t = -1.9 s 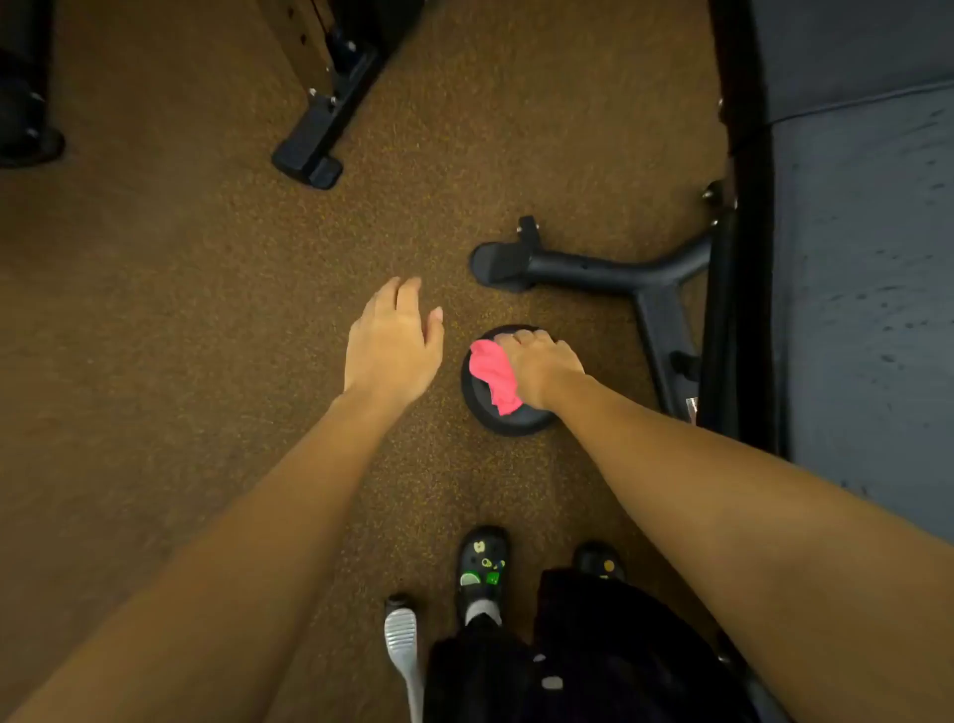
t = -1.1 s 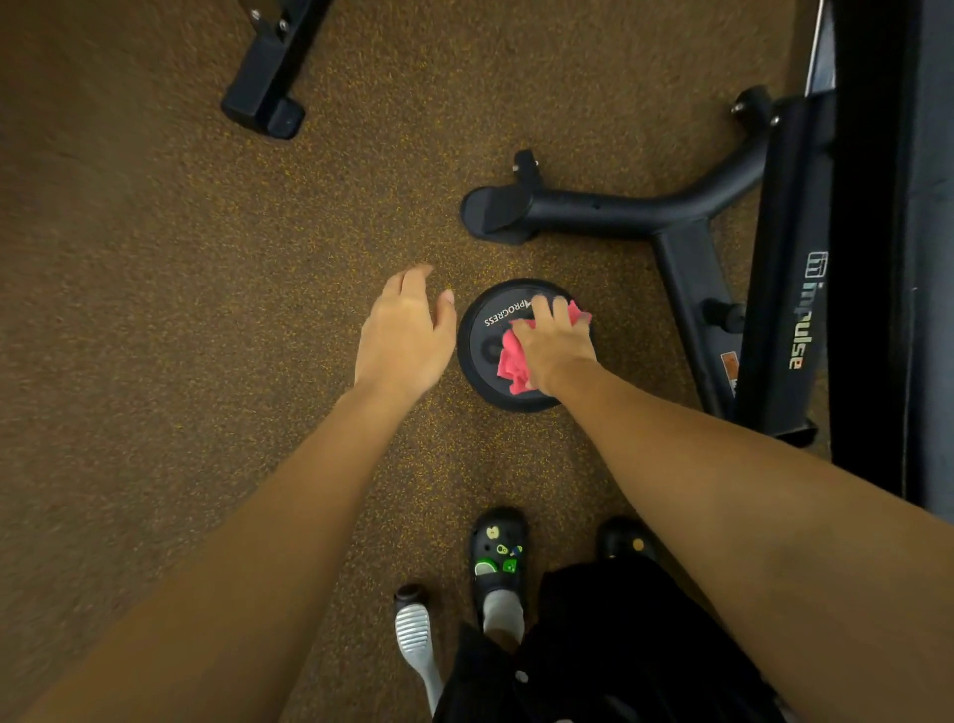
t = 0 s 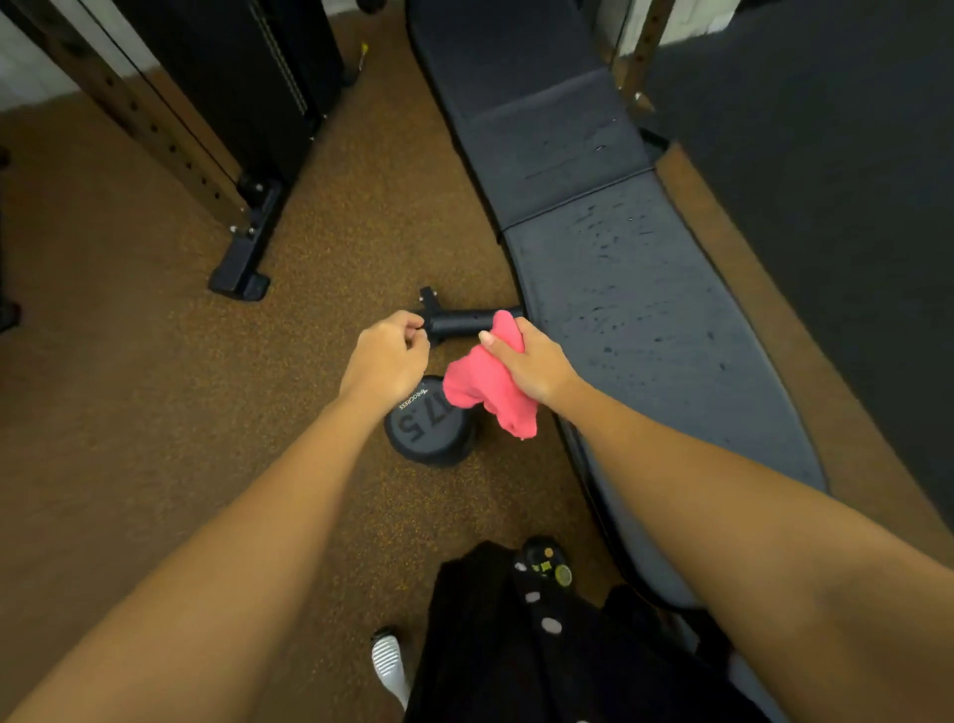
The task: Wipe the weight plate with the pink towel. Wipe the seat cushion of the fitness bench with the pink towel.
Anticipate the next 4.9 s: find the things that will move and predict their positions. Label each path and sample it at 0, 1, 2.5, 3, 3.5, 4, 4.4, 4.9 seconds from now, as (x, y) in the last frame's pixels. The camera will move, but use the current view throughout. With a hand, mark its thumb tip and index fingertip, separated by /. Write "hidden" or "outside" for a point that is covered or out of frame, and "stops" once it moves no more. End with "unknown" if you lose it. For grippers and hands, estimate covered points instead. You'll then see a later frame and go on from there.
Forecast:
pink towel: (495, 379) (910, 622) outside (791, 692) (800, 690) (805, 686) (801, 711) (773, 708)
left hand: (419, 329)/(420, 319) (832, 479)/(826, 459) (741, 588)/(753, 549) (726, 571)/(740, 536) stops
right hand: (482, 333)/(498, 346) (925, 613)/(898, 584) (840, 720)/(898, 697) (751, 673)/(767, 639) (761, 673)/(769, 638) (767, 669)/(778, 634) (767, 703)/(772, 662) (739, 703)/(741, 659)

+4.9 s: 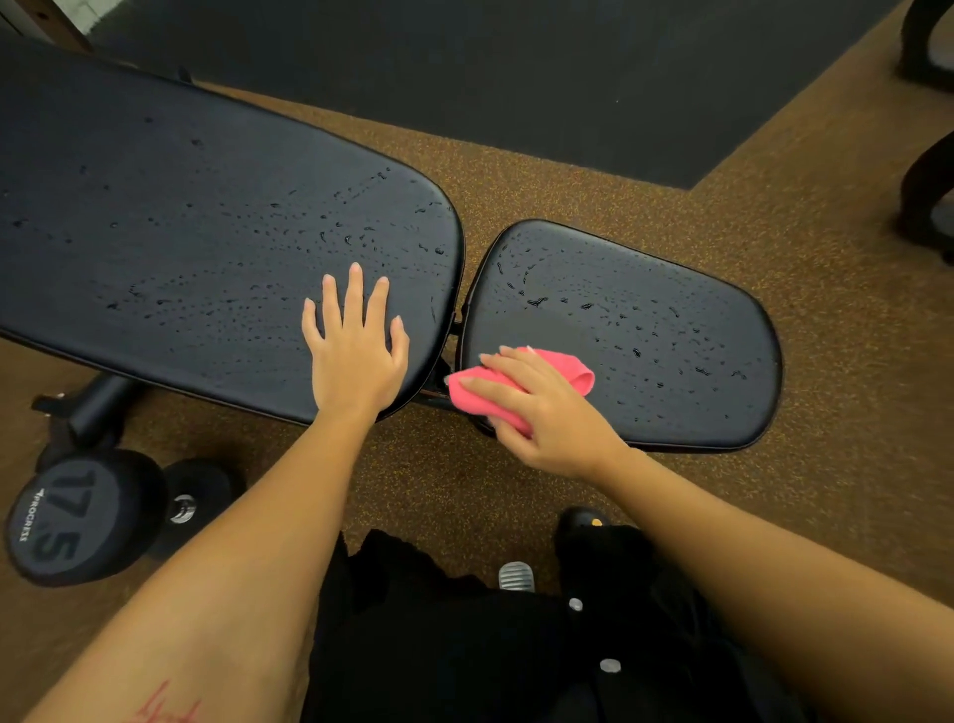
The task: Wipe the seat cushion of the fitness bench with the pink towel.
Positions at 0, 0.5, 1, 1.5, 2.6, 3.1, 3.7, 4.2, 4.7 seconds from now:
pink towel: (520, 385) (542, 363) (530, 327) (536, 319) (551, 278) (553, 262) (540, 264) (565, 257) (543, 283)
left hand: (394, 322)/(376, 284) (424, 298)/(413, 253) (424, 286)/(411, 247) (425, 287)/(411, 249) (423, 285)/(410, 248) (423, 286)/(411, 246) (425, 287)/(412, 250) (425, 287)/(412, 250) (424, 284)/(401, 239)
right hand: (494, 414)/(467, 377) (518, 392)/(491, 354) (497, 342)/(469, 313) (502, 341)/(481, 308) (506, 277)/(502, 254) (506, 254)/(502, 226) (492, 262)/(487, 235) (520, 244)/(523, 213) (528, 240)/(534, 218)

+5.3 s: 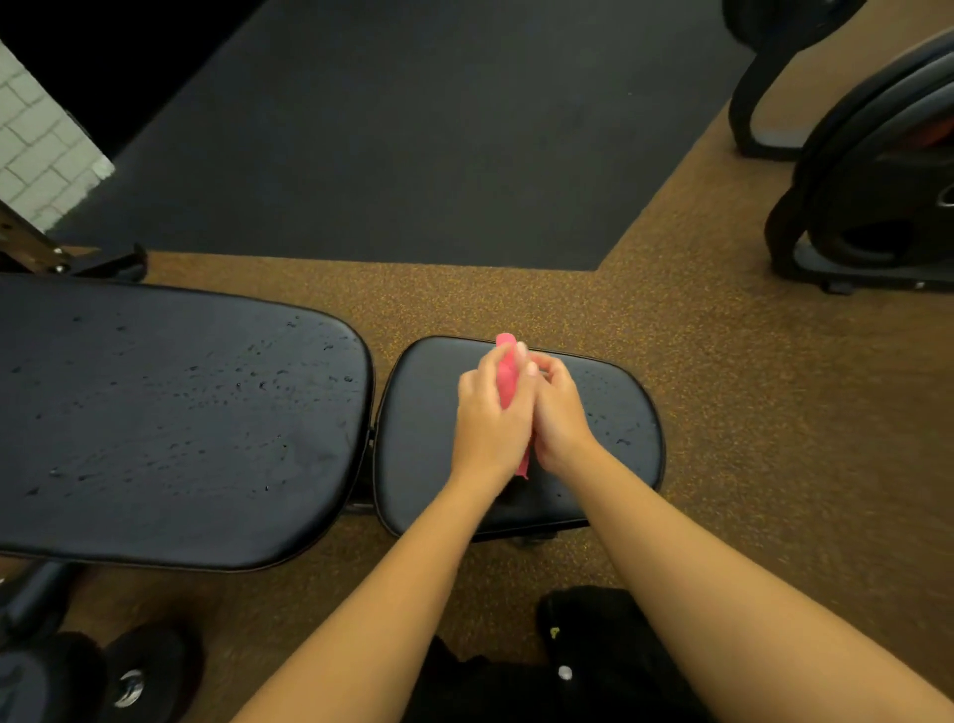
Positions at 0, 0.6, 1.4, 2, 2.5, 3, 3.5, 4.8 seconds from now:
pink towel: (510, 391) (465, 411) (502, 412) (490, 401) (470, 389) (454, 383) (497, 391) (533, 376)
left hand: (532, 362)/(521, 341) (468, 391)/(446, 368) (512, 409)/(506, 378) (500, 394)/(492, 365) (478, 377)/(468, 338) (460, 367)/(450, 334) (501, 373)/(490, 342) (532, 351)/(527, 331)
right hand: (510, 346)/(508, 362) (565, 351)/(549, 355) (638, 389)/(647, 377) stops

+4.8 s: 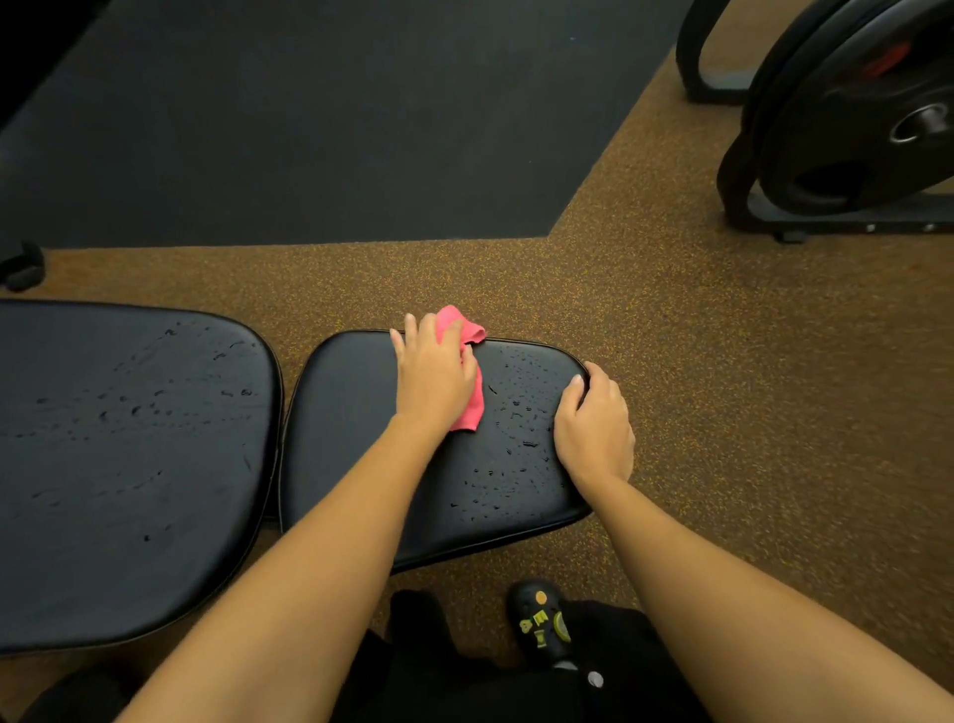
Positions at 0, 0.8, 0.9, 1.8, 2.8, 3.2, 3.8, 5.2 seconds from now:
pink towel: (464, 368) (502, 409) (506, 410) (507, 410) (545, 469) (555, 428) (541, 441) (498, 475)
left hand: (459, 340)/(453, 316) (523, 396)/(526, 373) (524, 399)/(529, 375) (518, 394)/(520, 365) (432, 427)/(446, 396) (244, 441)/(237, 416) (196, 459)/(181, 429) (194, 459)/(177, 429)
right hand: (580, 376)/(591, 360) (585, 372)/(588, 363) (584, 371)/(587, 363) (585, 372)/(590, 362) (540, 415)/(555, 462) (535, 426)/(535, 385) (526, 446)/(517, 399) (476, 460)/(469, 416)

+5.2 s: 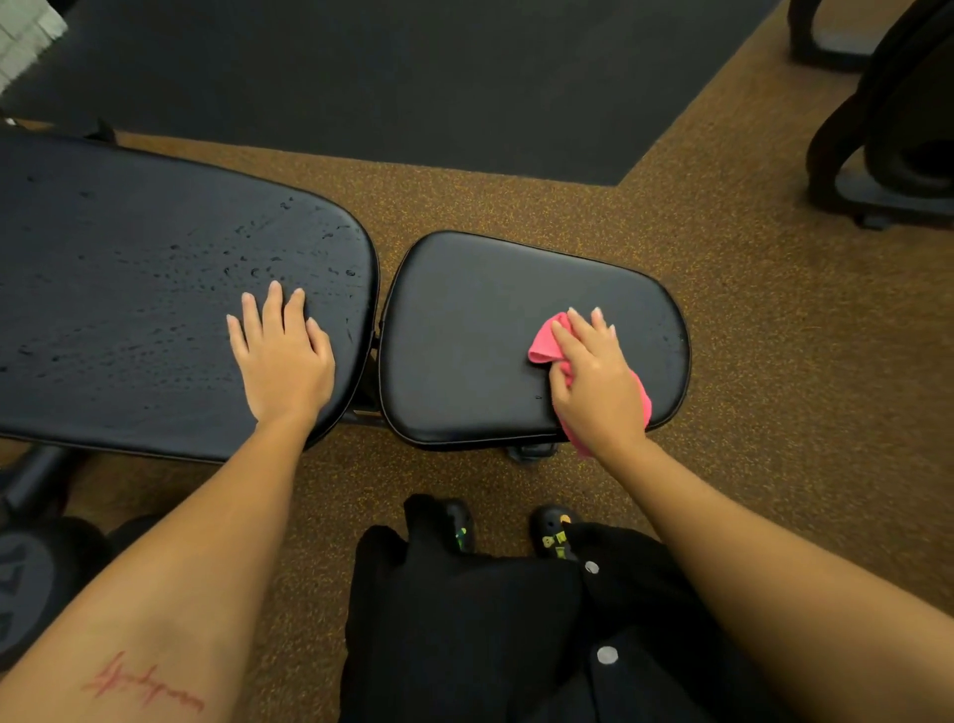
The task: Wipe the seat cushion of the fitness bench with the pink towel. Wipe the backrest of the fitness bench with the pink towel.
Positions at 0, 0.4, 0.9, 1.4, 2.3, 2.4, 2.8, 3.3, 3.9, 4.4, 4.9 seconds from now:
pink towel: (581, 379) (570, 390) (560, 390) (658, 357) (657, 349) (657, 351) (655, 337) (380, 359) (235, 447) (206, 429) (206, 362)
left hand: (306, 322)/(291, 294) (307, 324)/(290, 295) (307, 322)/(291, 295) (307, 324)/(291, 296) (309, 324)/(291, 298) (308, 326)/(291, 298) (310, 328)/(289, 287) (260, 365)/(289, 349) (216, 380)/(224, 352) (183, 388)/(158, 356) (239, 365)/(236, 336)
right hand: (564, 362)/(560, 323) (557, 390)/(545, 352) (546, 398)/(537, 355) (651, 331)/(661, 297) (657, 327)/(666, 293) (657, 328)/(668, 295) (677, 296)/(679, 268) (374, 267)/(377, 280) (242, 338)/(170, 384) (306, 355)/(280, 377) (311, 336)/(312, 302)

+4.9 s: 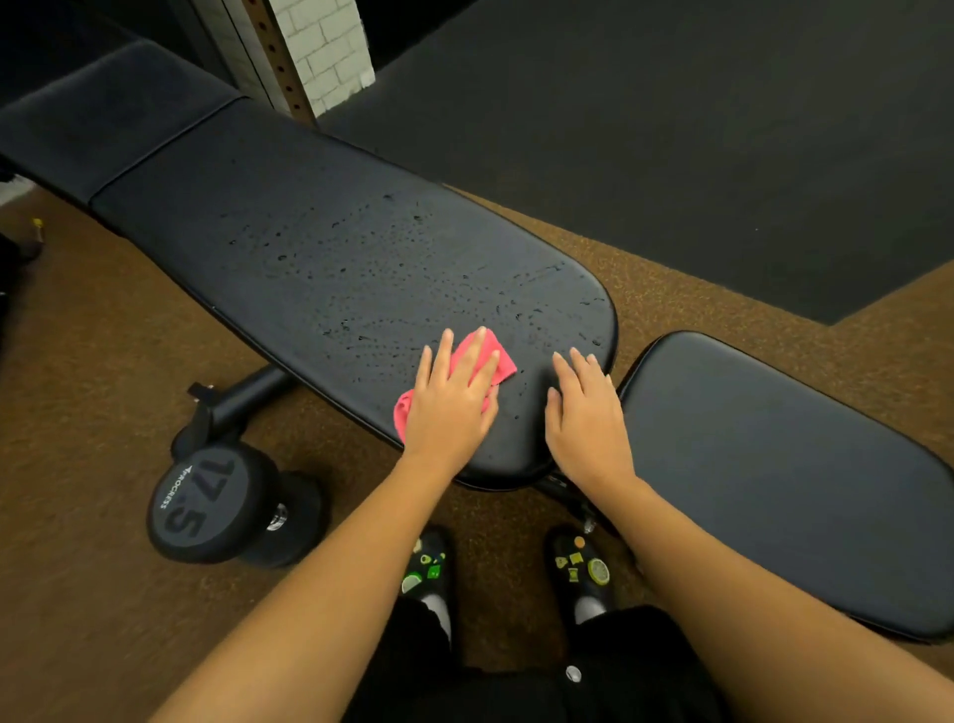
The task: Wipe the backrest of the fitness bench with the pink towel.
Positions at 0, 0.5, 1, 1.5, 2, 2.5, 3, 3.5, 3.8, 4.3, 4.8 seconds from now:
pink towel: (459, 380) (456, 408) (439, 396) (433, 389) (435, 392) (444, 397) (510, 396) (501, 394) (481, 415) (459, 402) (521, 402)
left hand: (488, 394)/(486, 366) (480, 421)/(482, 398) (462, 411)/(468, 390) (455, 404)/(461, 384) (454, 410)/(460, 387) (463, 415)/(472, 392) (495, 352)/(523, 341) (401, 319)/(395, 291) (399, 323)/(394, 290) (391, 327)/(389, 280) (399, 321)/(391, 288)
right hand: (555, 391)/(561, 359) (543, 402)/(553, 370) (543, 398)/(553, 361) (542, 397)/(554, 360) (542, 396)/(554, 356) (542, 398)/(553, 365) (508, 367)/(520, 331) (472, 407)/(487, 358) (443, 419)/(461, 370) (422, 413)/(435, 366) (488, 409)/(515, 373)

